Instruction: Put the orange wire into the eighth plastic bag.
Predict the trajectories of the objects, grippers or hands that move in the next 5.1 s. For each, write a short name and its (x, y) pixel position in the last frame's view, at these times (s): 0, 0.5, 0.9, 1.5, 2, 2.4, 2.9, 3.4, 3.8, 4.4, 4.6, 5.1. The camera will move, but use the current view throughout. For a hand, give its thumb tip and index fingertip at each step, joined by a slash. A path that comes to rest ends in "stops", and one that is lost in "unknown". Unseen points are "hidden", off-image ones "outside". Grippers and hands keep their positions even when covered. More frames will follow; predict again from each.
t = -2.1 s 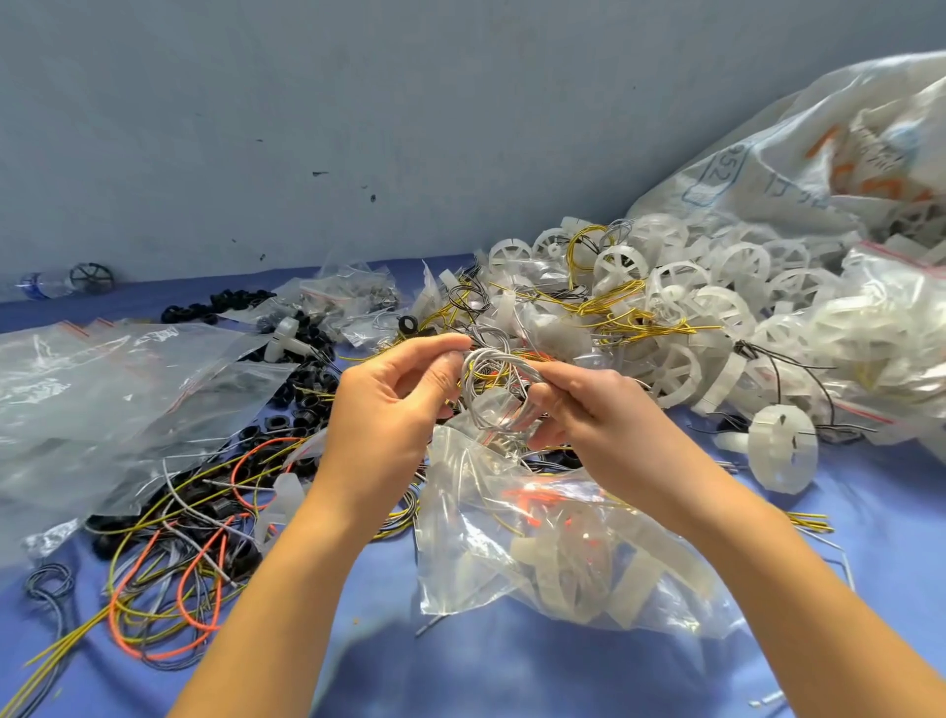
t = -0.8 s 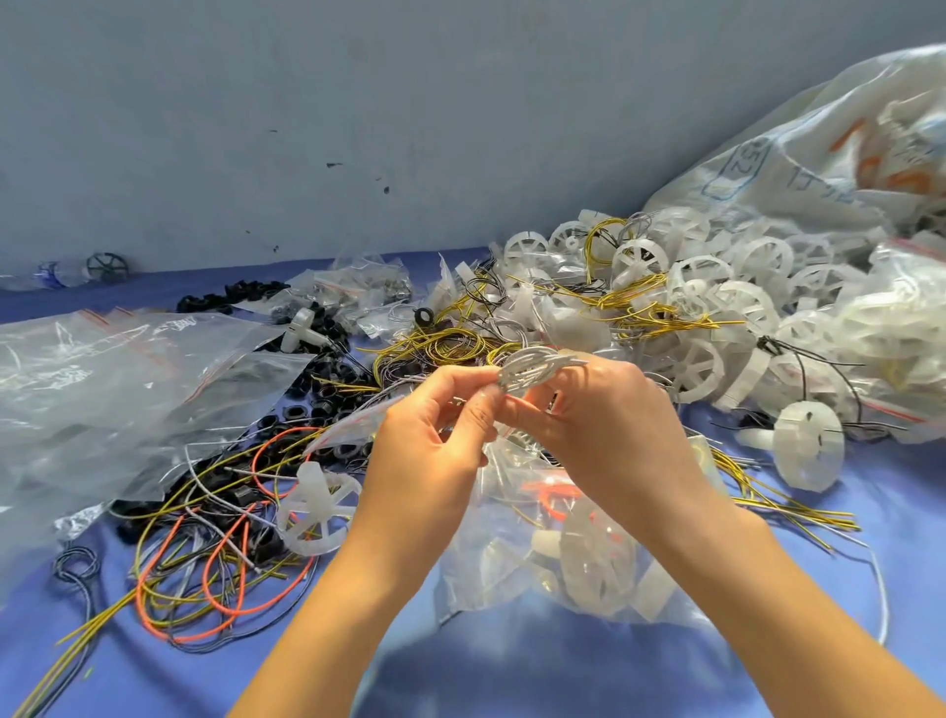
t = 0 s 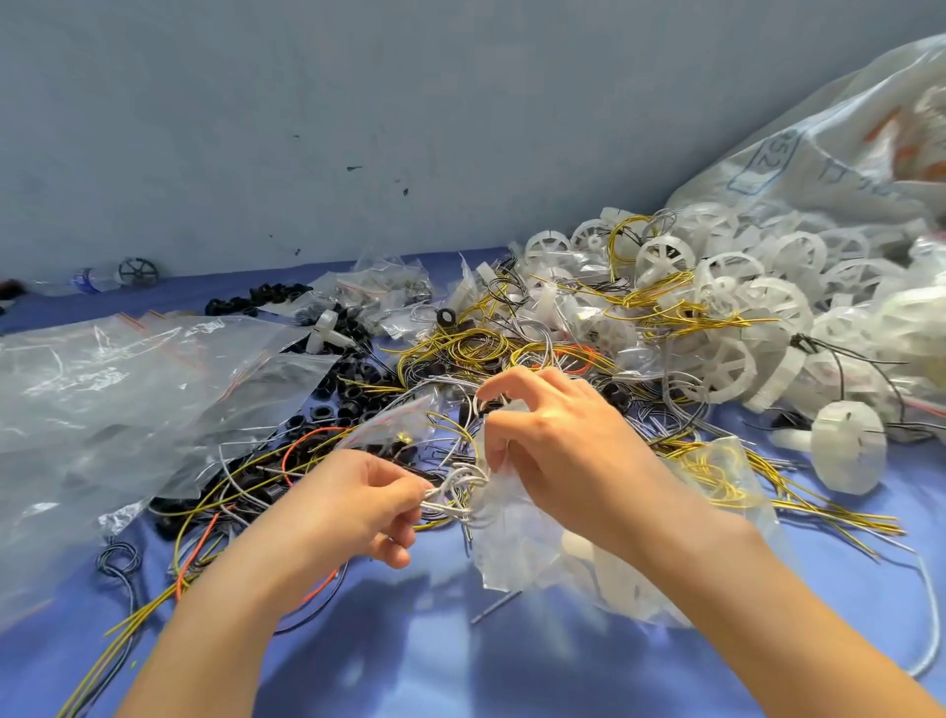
clear zip bag with white wheels and orange wire: (599, 555) (601, 569) (584, 556) (568, 535) (568, 535) (568, 535) (580, 534) (611, 534) (597, 537) (588, 555) stops
left hand: (431, 487)/(425, 521) (435, 521)/(453, 492) (533, 507)/(551, 520) (445, 373)/(447, 353) (447, 377)/(446, 364) (433, 375)/(445, 367) (467, 482)/(470, 469) (558, 496)/(584, 481) (510, 481)/(531, 463) (365, 380)/(395, 371) (425, 389)/(452, 381) (537, 446)/(509, 394)
right hand: (503, 452)/(492, 468) (477, 489)/(457, 507) (524, 451)/(477, 433) (525, 420)/(504, 420) (574, 374)/(548, 373) (587, 379)/(565, 383) (596, 378)/(569, 379) (652, 364)/(619, 366) (571, 396)/(539, 395) (506, 453)/(485, 446) (495, 483)/(482, 483) (505, 482)/(497, 495)

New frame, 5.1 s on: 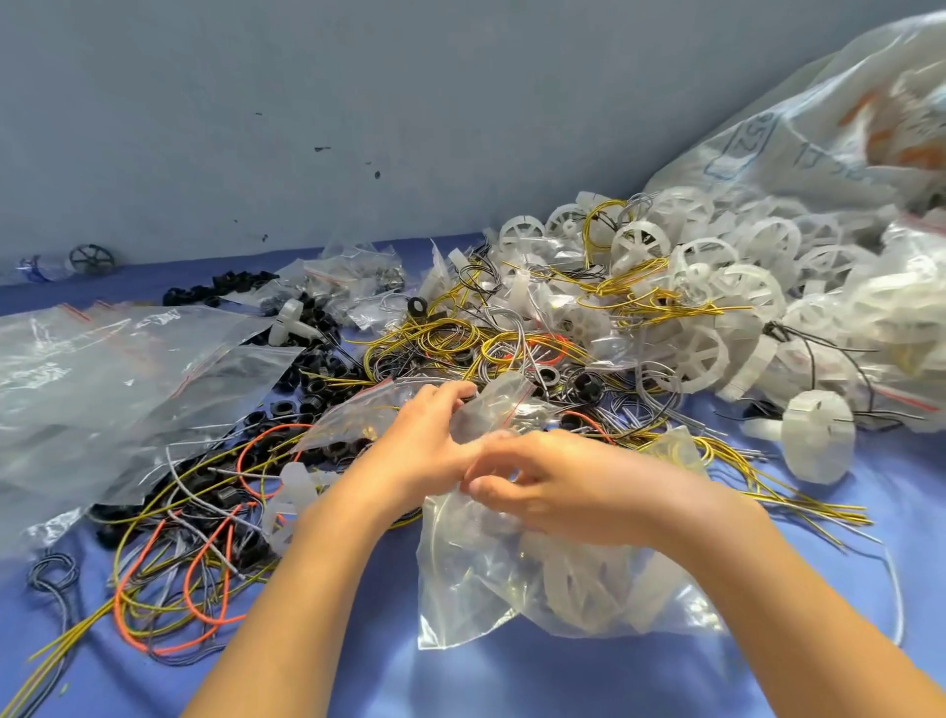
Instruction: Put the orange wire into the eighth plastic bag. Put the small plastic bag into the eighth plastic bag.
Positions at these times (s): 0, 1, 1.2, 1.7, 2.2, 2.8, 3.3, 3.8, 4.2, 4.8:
clear zip bag with white wheels and orange wire: (562, 563) (562, 563) (562, 563) (562, 563) (562, 563) (562, 563) (562, 563) (565, 547) (594, 442) (524, 487)
small zip bag of metal parts: (495, 409) (528, 337) (533, 359) (500, 360) (518, 364) (440, 420) (343, 531) (496, 524) hidden hidden
left hand: (506, 441)/(480, 387) (521, 355)/(544, 366) (513, 363)/(529, 360) (503, 357)/(525, 351) (511, 374)/(522, 362) (452, 423)/(447, 398) (336, 507)/(343, 523) (527, 505)/(556, 488) (526, 324)/(509, 385) (402, 249)/(399, 228)
right hand: (470, 482)/(463, 495) (523, 358)/(512, 357) (525, 372)/(514, 370) (521, 380)/(518, 355) (530, 384)/(521, 368) (465, 408)/(448, 406) (445, 417)/(428, 421) (449, 443)/(436, 428) (578, 248)/(560, 251) (629, 214)/(595, 206)

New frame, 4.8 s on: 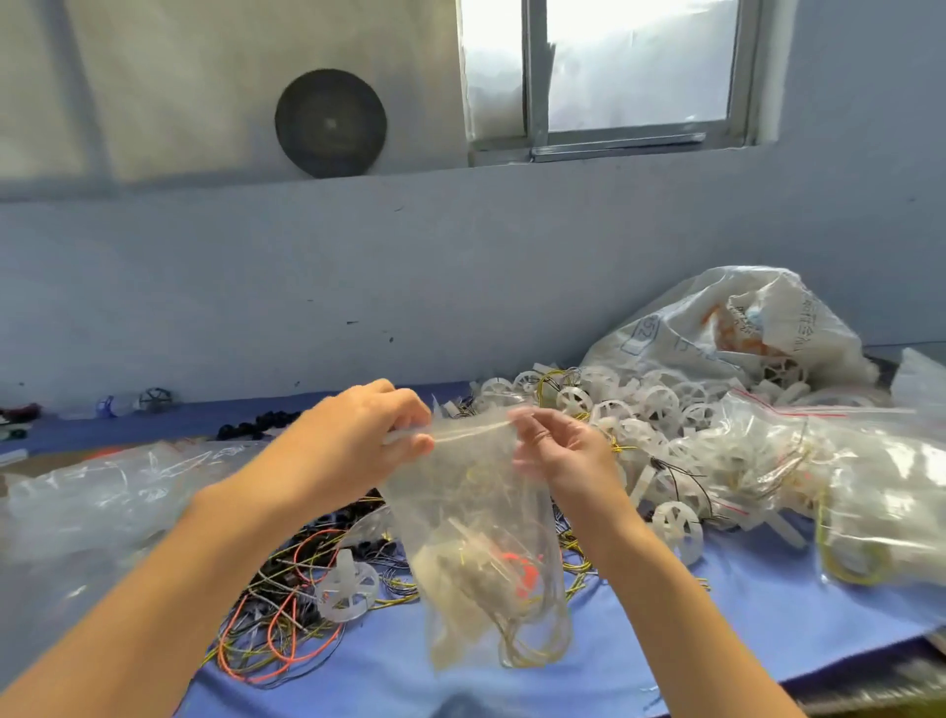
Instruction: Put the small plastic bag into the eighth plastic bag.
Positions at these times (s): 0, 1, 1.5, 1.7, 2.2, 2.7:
clear zip bag with white wheels and orange wire: (480, 536) (508, 529) (533, 502) (547, 494) (646, 440) (806, 373)
left hand: (433, 435)/(430, 423) (494, 429)/(474, 458) (461, 422)/(453, 445) (470, 419)/(472, 436) (591, 328)/(600, 345) (757, 358)/(756, 362)
right hand: (516, 418)/(503, 416) (526, 401)/(516, 410) (575, 367)/(567, 373) (604, 365)/(596, 369) (729, 329)/(722, 331) (887, 380)/(866, 380)

